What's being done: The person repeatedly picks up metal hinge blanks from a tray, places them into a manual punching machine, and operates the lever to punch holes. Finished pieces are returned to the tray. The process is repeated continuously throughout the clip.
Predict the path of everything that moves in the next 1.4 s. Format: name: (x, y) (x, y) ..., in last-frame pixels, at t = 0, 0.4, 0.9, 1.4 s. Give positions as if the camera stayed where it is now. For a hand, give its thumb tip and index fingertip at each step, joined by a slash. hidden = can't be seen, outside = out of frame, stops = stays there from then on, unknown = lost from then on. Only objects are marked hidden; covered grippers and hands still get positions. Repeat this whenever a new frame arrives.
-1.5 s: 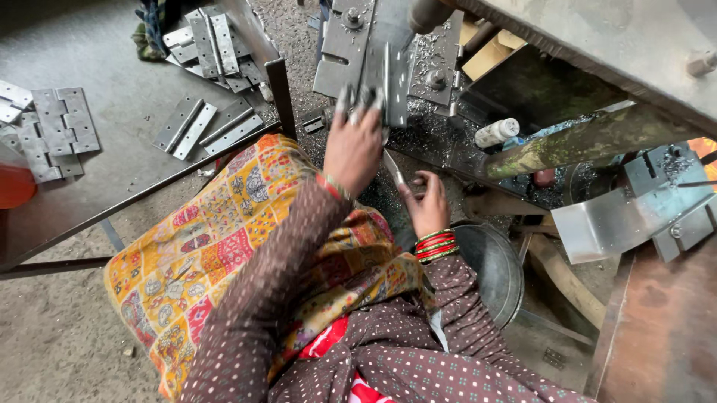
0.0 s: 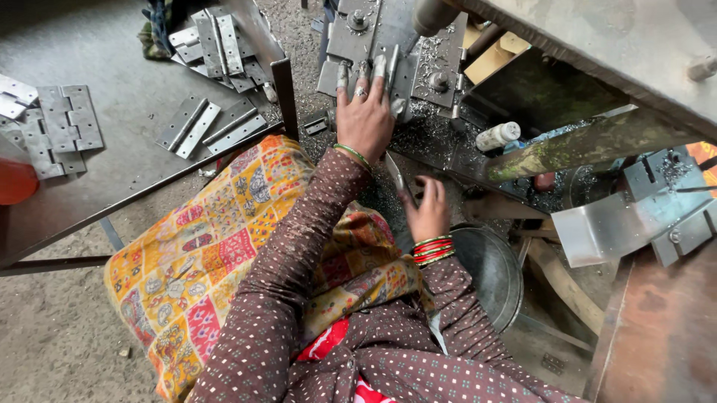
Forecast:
steel hinge blank: (392, 74) (398, 74) (393, 61) (400, 40)
metal machine lever: (395, 176) (387, 189) (383, 196) (388, 196)
left hand: (387, 105)/(380, 88) (390, 109)/(382, 94) (381, 99)/(378, 83) (392, 77)/(386, 65)
right hand: (401, 193)/(422, 180) (379, 211)/(399, 198) (376, 212)/(393, 201) (381, 210)/(399, 205)

